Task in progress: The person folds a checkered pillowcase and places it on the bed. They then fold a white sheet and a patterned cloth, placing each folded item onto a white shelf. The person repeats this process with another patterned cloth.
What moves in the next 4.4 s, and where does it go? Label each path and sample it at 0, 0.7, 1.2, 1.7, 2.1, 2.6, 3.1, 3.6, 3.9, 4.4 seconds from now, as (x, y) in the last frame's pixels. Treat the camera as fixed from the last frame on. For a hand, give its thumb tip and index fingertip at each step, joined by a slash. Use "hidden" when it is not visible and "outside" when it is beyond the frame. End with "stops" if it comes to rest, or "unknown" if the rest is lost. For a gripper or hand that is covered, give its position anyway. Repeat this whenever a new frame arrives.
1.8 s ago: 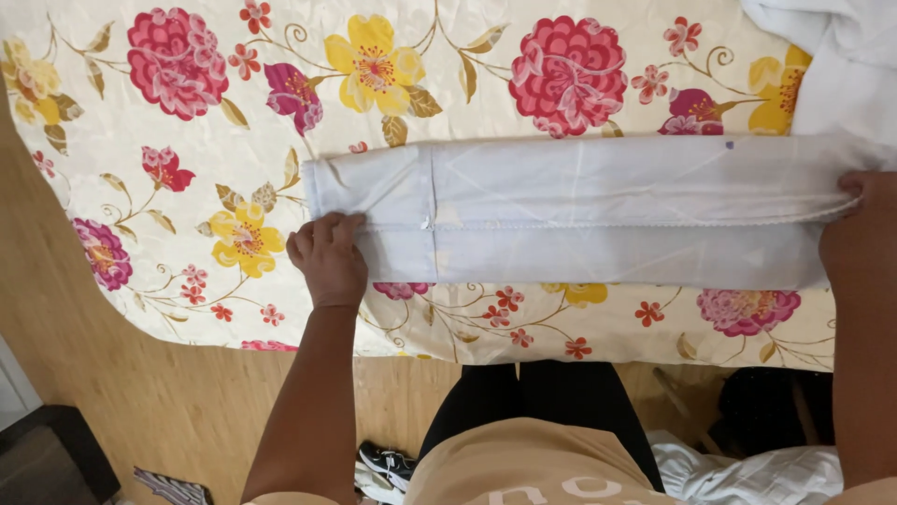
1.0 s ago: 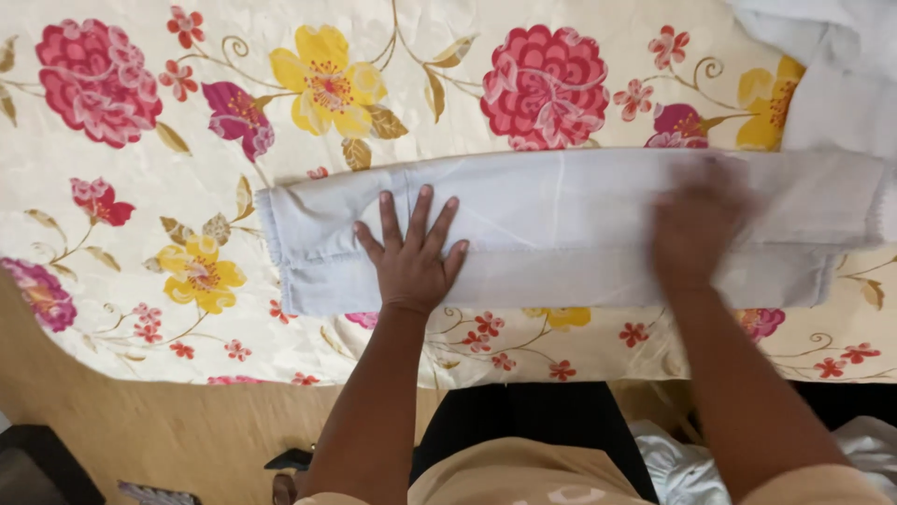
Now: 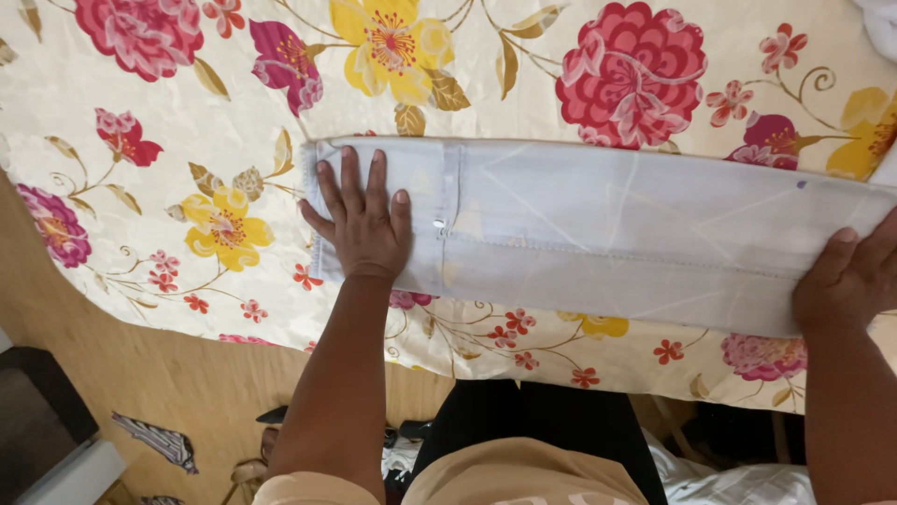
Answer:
pale gray pillowcase with faint lines: (603, 231) (603, 244) (566, 274) (701, 343) (721, 370) (796, 410) (849, 405) (836, 395) (798, 342) (742, 322)
left hand: (400, 194)/(378, 158) (353, 238)/(341, 253) (272, 291)/(259, 292) (382, 343)/(362, 319) (440, 366)/(410, 329) (565, 384)/(515, 333) (723, 441)/(654, 370) (731, 438)/(723, 392) (584, 383)/(553, 343) (551, 364)/(514, 322)
right hand: (843, 239)/outside (627, 277)/(637, 236) (633, 347)/(648, 295) (721, 466)/(697, 408) outside/(749, 500) outside outside/(828, 406) outside/(890, 357) outside outside

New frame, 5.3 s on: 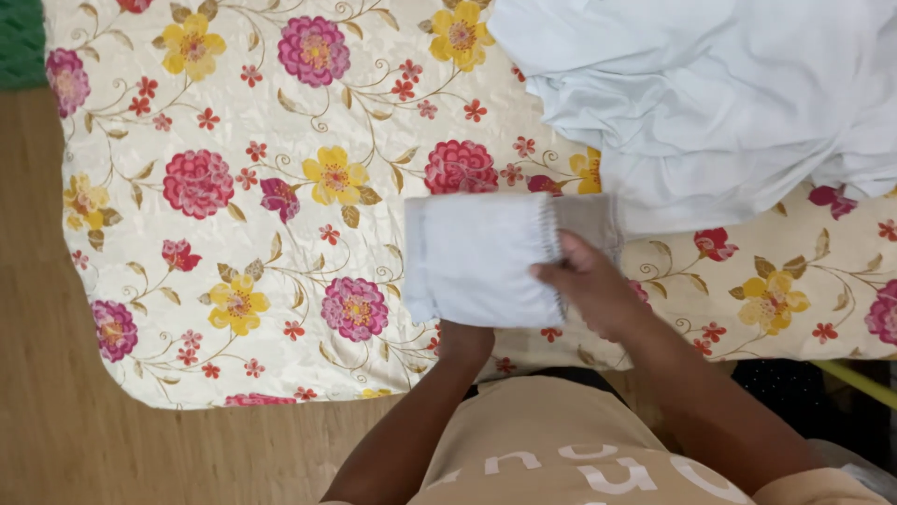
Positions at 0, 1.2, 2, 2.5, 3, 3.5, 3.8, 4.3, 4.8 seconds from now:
pale gray pillowcase with faint lines: (498, 260) (512, 243) (511, 240) (519, 239) (592, 265) (587, 484) outside outside outside
left hand: (481, 317)/(479, 295) (475, 246)/(464, 213) (464, 247)/(452, 219) (453, 253)/(442, 250) (558, 334)/(568, 285) (453, 356)/(475, 333) (491, 448)/(534, 424) outside outside
right hand: (536, 269)/(529, 244) (547, 226)/(562, 196) (555, 220)/(569, 191) (577, 250)/(577, 222) (557, 298)/(570, 258) outside outside outside outside

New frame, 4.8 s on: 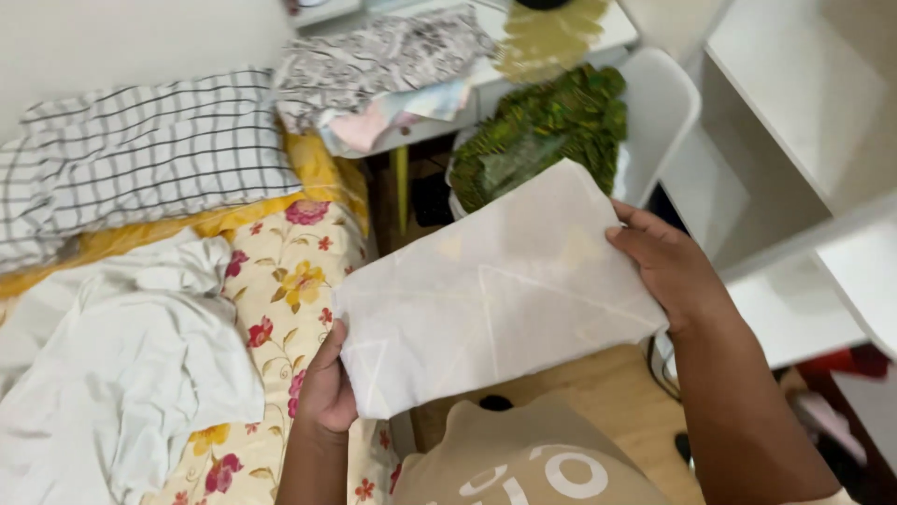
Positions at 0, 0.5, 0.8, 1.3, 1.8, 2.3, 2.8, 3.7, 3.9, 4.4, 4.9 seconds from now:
pale gray pillowcase with faint lines: (498, 295) (542, 365) (618, 426) (806, 481) outside outside outside outside outside outside outside
left hand: (340, 326)/(372, 312) (381, 334)/(413, 333) (446, 344)/(480, 350) (607, 360)/(637, 369) outside outside outside outside outside outside outside
right hand: (614, 239)/(600, 217) (703, 346)/(697, 303) (829, 453)/(799, 413) outside outside outside outside outside outside outside outside

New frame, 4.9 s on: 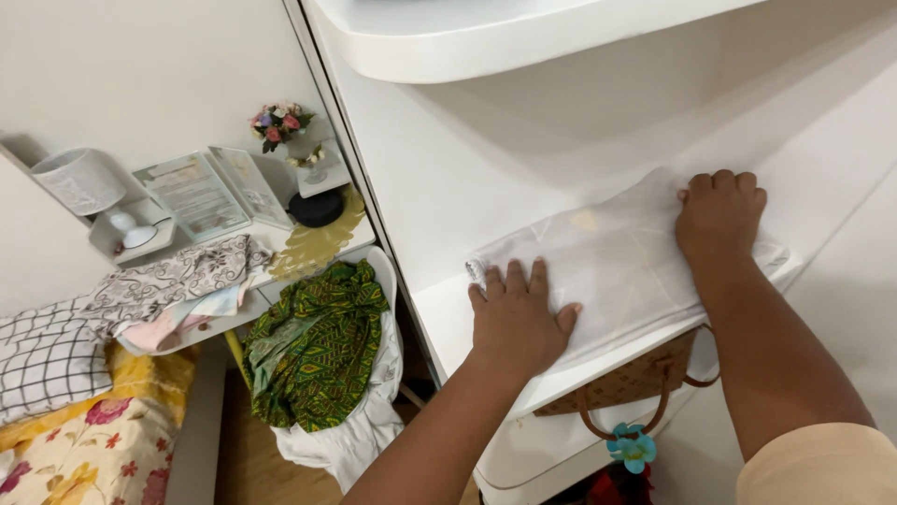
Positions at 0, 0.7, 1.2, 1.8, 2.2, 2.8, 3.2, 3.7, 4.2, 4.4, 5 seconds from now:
left hand: (572, 305)/(535, 258) (614, 280)/(554, 240) (582, 269)/(542, 249) (478, 312)/(444, 279) (434, 393)/(395, 338) (314, 457)/(271, 411) (193, 504)/(143, 466) outside outside (59, 489)/(9, 457) (104, 383)/(65, 356)
right hand: (685, 192)/(697, 193) (655, 202)/(654, 195) (670, 203)/(660, 193) (616, 208)/(606, 181) (486, 371)/(471, 338) (329, 468)/(310, 433) outside/(170, 478) outside outside/(42, 479) (70, 469)/(54, 440) (119, 366)/(111, 343)

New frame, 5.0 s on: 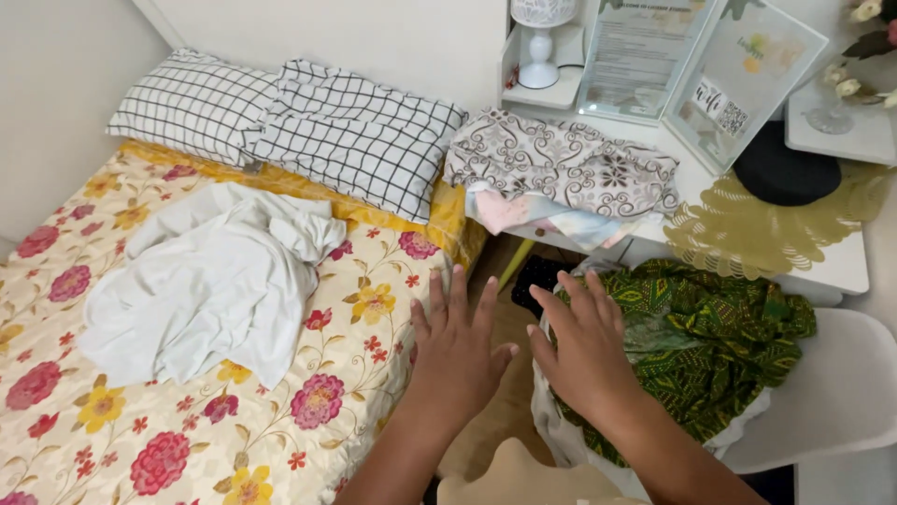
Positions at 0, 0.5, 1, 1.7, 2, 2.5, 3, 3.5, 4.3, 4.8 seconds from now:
gray scroll-patterned pillowcase: (561, 164) (561, 164) (561, 164) (561, 164) (563, 153) (535, 92) (451, 100) (383, 157) (270, 234) (126, 314)
left hand: (512, 349)/(488, 278) (516, 245)/(506, 189) (490, 194)/(492, 146) (477, 155)/(474, 118) (487, 143)/(481, 105) (494, 137)/(474, 95) (422, 106)/(411, 95) (360, 152)/(332, 122) (226, 225)/(229, 232) outside
right hand: (533, 330)/(537, 289) (528, 254)/(539, 216) (504, 209)/(523, 185) (539, 184)/(545, 180) (574, 165)/(572, 169) (565, 90)/(558, 80) (487, 133)/(476, 133) (428, 169)/(422, 172) (278, 241)/(262, 233) (243, 252)/(233, 242)

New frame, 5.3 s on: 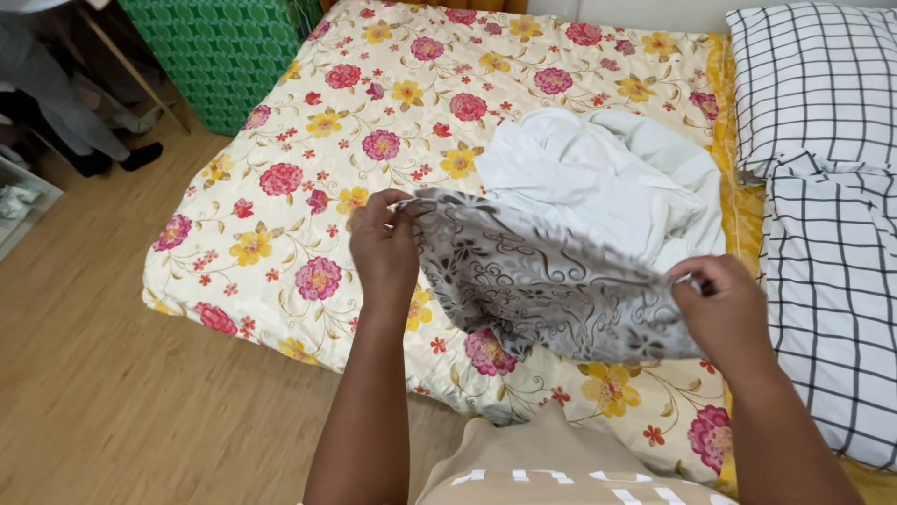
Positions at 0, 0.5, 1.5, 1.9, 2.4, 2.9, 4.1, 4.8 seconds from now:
gray scroll-patterned pillowcase: (540, 281) (559, 344) (628, 356) (603, 345) (557, 350) (423, 349) (417, 290) (341, 52)
left hand: (413, 208)/(411, 202) (549, 277)/(549, 267) (566, 296)/(575, 284) (476, 283)/(492, 273) (395, 301)/(396, 285) (251, 301)/(242, 286) (329, 251)/(337, 245) (175, 117)/(155, 99)
right hand: (677, 280)/(676, 268) (580, 335)/(577, 288) (638, 338)/(636, 310) (713, 323)/(701, 308) (729, 314)/(722, 307) (614, 312)/(611, 299) (500, 211)/(502, 204) (563, 61)/(576, 44)

